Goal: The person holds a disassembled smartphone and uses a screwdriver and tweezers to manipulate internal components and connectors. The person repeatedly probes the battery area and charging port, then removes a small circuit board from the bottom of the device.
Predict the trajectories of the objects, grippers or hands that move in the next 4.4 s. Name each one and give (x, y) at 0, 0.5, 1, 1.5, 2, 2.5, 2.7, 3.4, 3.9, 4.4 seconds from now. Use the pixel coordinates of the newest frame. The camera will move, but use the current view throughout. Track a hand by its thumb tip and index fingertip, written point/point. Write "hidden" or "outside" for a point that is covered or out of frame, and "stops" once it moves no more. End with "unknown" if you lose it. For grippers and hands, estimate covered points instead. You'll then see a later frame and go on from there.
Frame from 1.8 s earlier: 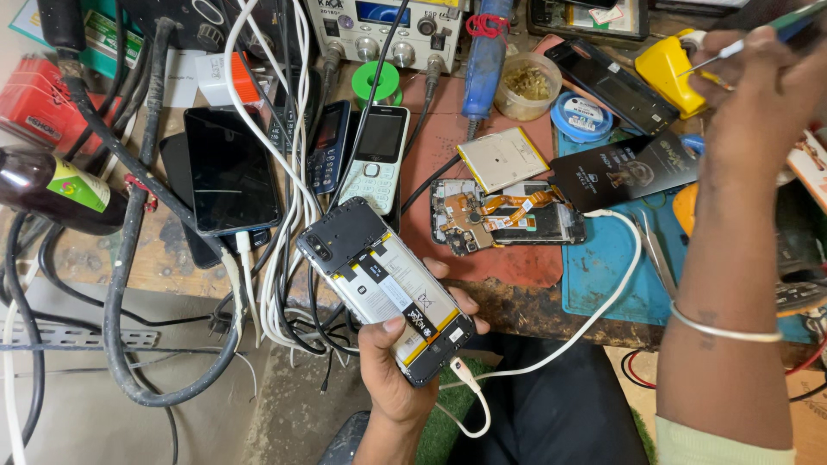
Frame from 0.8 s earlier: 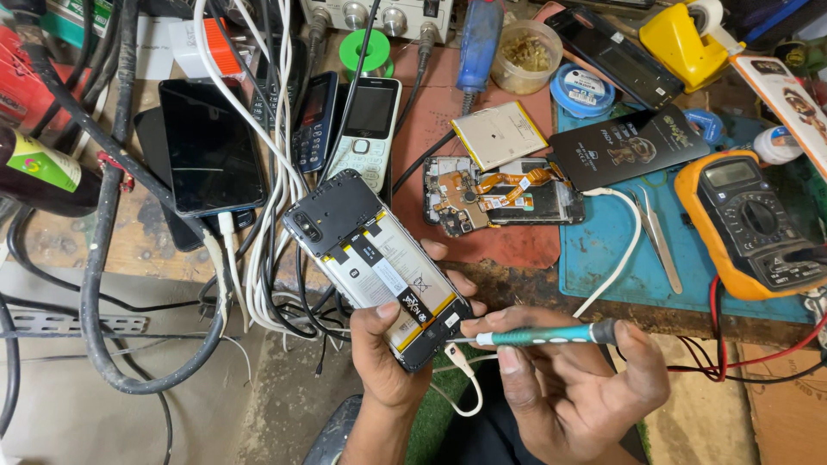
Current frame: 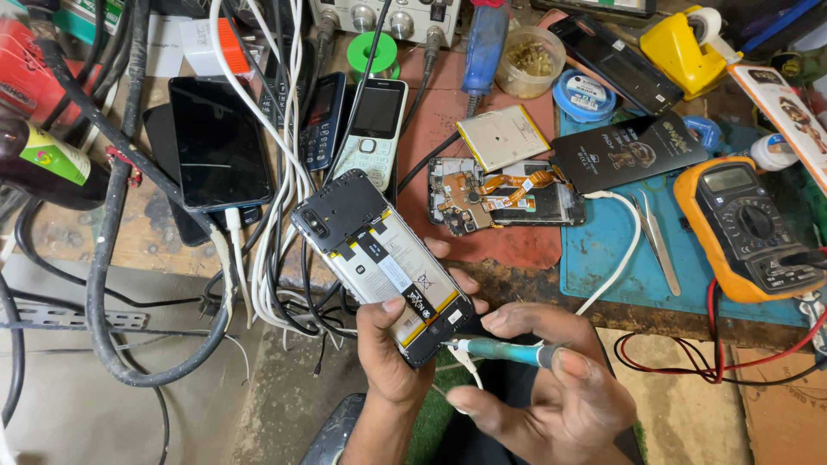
green precision screwdriver: (504, 350) (506, 340) (501, 343) (490, 340) (483, 339) (486, 335) (484, 338) (754, 86) (714, 8) (618, 204)
white charging cable: (476, 377) (480, 386) (470, 366) (468, 412) (464, 410) (463, 409) (461, 362) (476, 386) stops
left hand: (392, 298)/(438, 247) (394, 298)/(438, 245) (395, 300)/(436, 247) (394, 300)/(438, 248) (388, 302)/(424, 250) (387, 301)/(428, 251) (388, 302)/(430, 250) (386, 298)/(417, 239) (388, 297)/(417, 238) (391, 299)/(426, 242)
right hand: (477, 373)/(571, 365) (483, 365)/(571, 330) (484, 359)/(572, 334) (465, 362)/(554, 320) (465, 359)/(535, 320) (461, 356)/(536, 313) (460, 360)/(540, 318) (703, 119)/(792, 71) (702, 12)/outside (597, 238)/(742, 167)

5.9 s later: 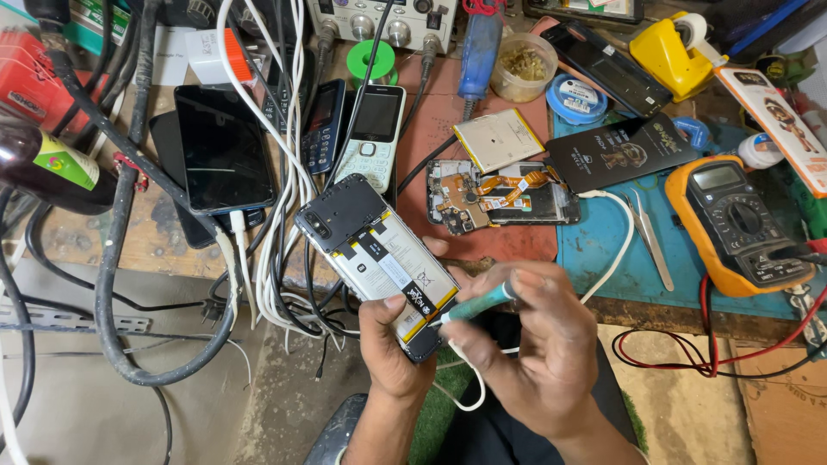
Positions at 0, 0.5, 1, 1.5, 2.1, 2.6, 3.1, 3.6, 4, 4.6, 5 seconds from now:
green precision screwdriver: (478, 305) (476, 297) (479, 301) (493, 296) (736, 21) (741, 20) (480, 332) (453, 343) (451, 348) (458, 335) (465, 338)
white charging cable: (479, 384) (481, 392) (480, 383) (479, 384) (480, 383) (479, 385) (455, 400) (457, 405) (475, 363) (478, 370) (457, 402)
right hand: (472, 329)/(520, 266) (460, 328)/(518, 259) (465, 330)/(523, 261) (472, 324)/(554, 244) (737, 22)/outside (759, 28)/outside (462, 350)/(549, 299) (437, 365)/(501, 320) (428, 366)/(489, 333) (451, 357)/(513, 304) (451, 365)/(512, 308)

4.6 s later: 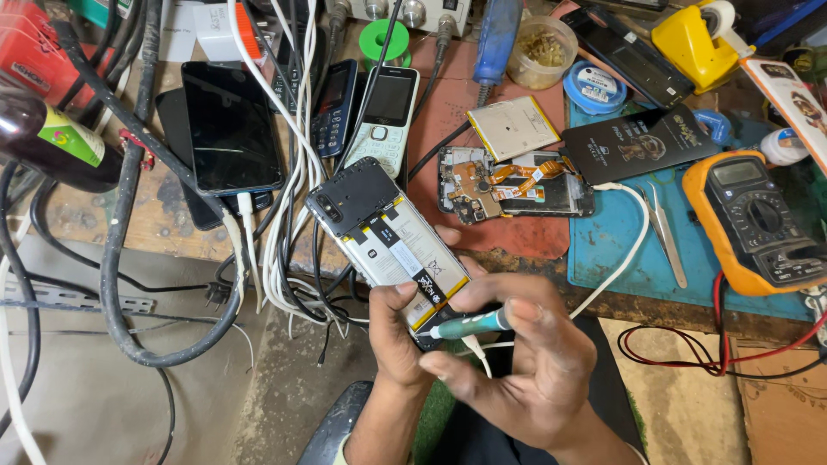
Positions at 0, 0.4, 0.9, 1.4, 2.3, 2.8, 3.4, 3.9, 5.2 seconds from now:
green precision screwdriver: (467, 325) (474, 329) (481, 311) (477, 314) (741, 108) (735, 18) (580, 247) (496, 327) (484, 329)
white charging cable: (483, 362) (461, 393) (466, 395) (463, 395) (488, 373) (488, 374) (488, 374) (460, 393) (465, 396)
right hand: (457, 348)/(526, 296) (457, 356)/(524, 301) (461, 347)/(541, 279) (456, 342)/(535, 277) (709, 143)/(819, 93) (734, 15)/outside (557, 275)/(691, 199) (469, 352)/(563, 311) (480, 361)/(545, 308)

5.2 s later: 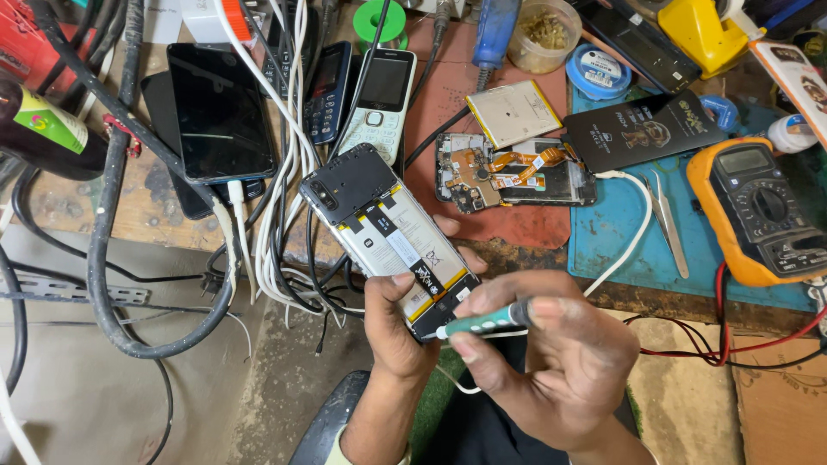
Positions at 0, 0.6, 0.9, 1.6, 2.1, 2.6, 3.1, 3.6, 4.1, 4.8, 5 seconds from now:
opened smartphone with exposed battery: (390, 240) (390, 242) (389, 242) (372, 241) (373, 240) (369, 240) (376, 240) stops
green precision screwdriver: (482, 322) (476, 320) (472, 323) (472, 320) (480, 317) (471, 317) (481, 309) (713, 178) (705, 26) (774, 95) (659, 196)
small black phone speaker cover board: (445, 307) (444, 309) (438, 312) (417, 318) (420, 315) (420, 313) (424, 316) (439, 309) stops
white charging cable: (463, 387) (475, 346) (457, 385) (473, 367) (476, 368) (474, 372) (475, 354) (480, 368) stops
left hand: (401, 273)/(447, 224) (400, 275)/(449, 225) (400, 275)/(447, 225) (382, 280)/(419, 224) (382, 278)/(415, 221) (379, 278)/(408, 218) (386, 274)/(426, 220) stops
right hand: (477, 353)/(545, 300) (471, 344)/(548, 289) (470, 347)/(536, 298) (436, 350)/(498, 300) (445, 346)/(502, 297) (430, 351)/(496, 303) (447, 351)/(532, 286) (652, 213)/(770, 180) outside/(727, 3) (796, 120)/(761, 110) (637, 215)/(692, 160)

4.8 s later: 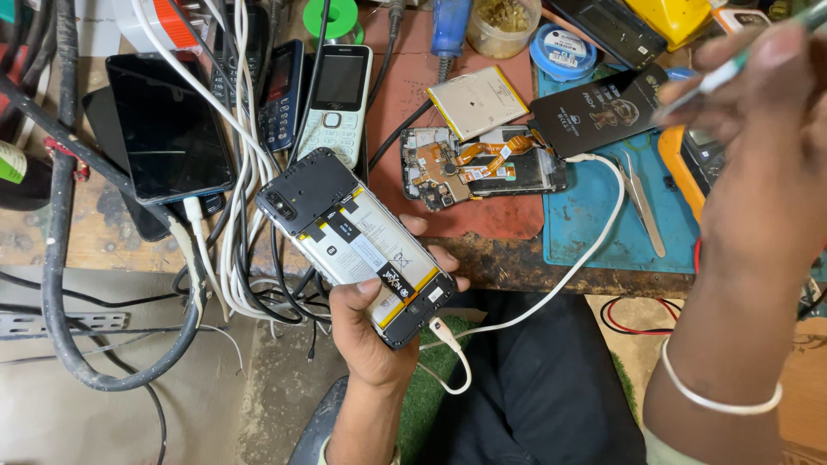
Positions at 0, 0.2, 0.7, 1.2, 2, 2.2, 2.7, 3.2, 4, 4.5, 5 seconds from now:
opened smartphone with exposed battery: (358, 247) (356, 247) (354, 248) (354, 248) (363, 234) (360, 232) (361, 233) (373, 235) (351, 242) stops
green precision screwdriver: (737, 65) (628, 179) (569, 230) (582, 224) stops
metal tweezers: (643, 207) (643, 207) (643, 207) (664, 211) (741, 270) (583, 305) (533, 290) (524, 281) (520, 296) (501, 300) (757, 256)
small black phone speaker cover board: (420, 310) (419, 311) (419, 312) (421, 310) (437, 292) (435, 289) (430, 297) (436, 306) (422, 319) (423, 312) (616, 228)
left hand: (369, 280)/(406, 220) (367, 280)/(406, 220) (364, 281)/(397, 217) (365, 279)/(396, 214) (420, 295)/(412, 215) (422, 296)/(413, 211) (412, 305)/(419, 213) (411, 313)/(429, 219) (385, 291)/(416, 215) (381, 279)/(401, 212) (382, 277)/(407, 210)
right hand: (762, 88)/(728, 79) (612, 197)/(662, 136) (569, 217)/(598, 188) (660, 220)/(684, 198) (668, 240)/(678, 223) (547, 297)/(546, 270) (505, 292)/(504, 267) (506, 288)/(492, 269) (512, 309)/(485, 275) (461, 311)/(460, 274) (647, 232)/(673, 219)

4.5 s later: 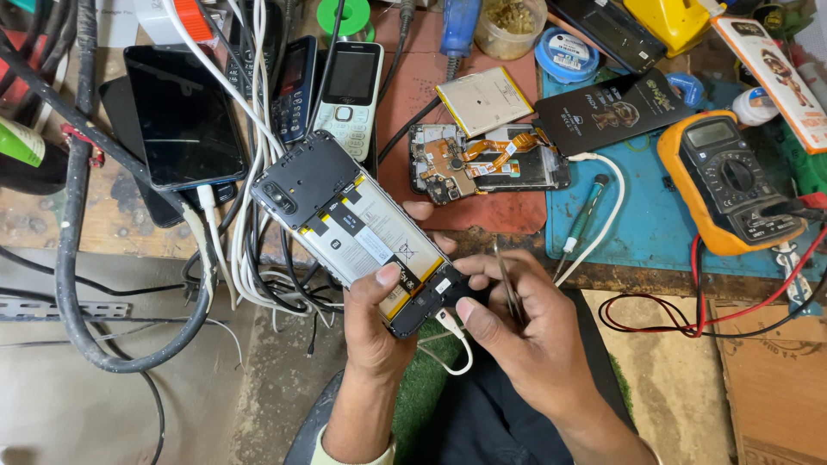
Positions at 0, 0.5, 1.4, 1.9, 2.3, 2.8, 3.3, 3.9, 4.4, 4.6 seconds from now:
opened smartphone with exposed battery: (354, 234) (360, 232) (366, 228) (350, 234) (373, 232) (425, 231) stops
metal tweezers: (508, 284) (753, 240) (654, 215) (672, 218) (673, 201) (602, 217) (598, 213) (599, 210) (600, 209) (633, 211)
small black phone speaker cover board: (430, 298) (618, 218) (644, 220) (670, 217) stops
white charging cable: (468, 351) (467, 354) (476, 352) (432, 366) (459, 371) stops
left hand: (388, 270)/(407, 207) (388, 268)/(413, 205) (421, 294)/(409, 202) (294, 264)/(383, 202) (373, 268)/(354, 192) (480, 292)/(383, 192) (485, 287)/(387, 193) (489, 284)/(396, 189) (489, 283)/(401, 186) (474, 282)/(391, 192)
right hand: (463, 304)/(463, 269) (645, 231)/(671, 219) (648, 232)/(663, 198) (652, 229)/(665, 201) (652, 228)/(660, 204) (491, 243)/(555, 241) (491, 235)/(555, 234) (496, 232)/(558, 227) (495, 231)/(558, 226) (556, 213)/(591, 223)

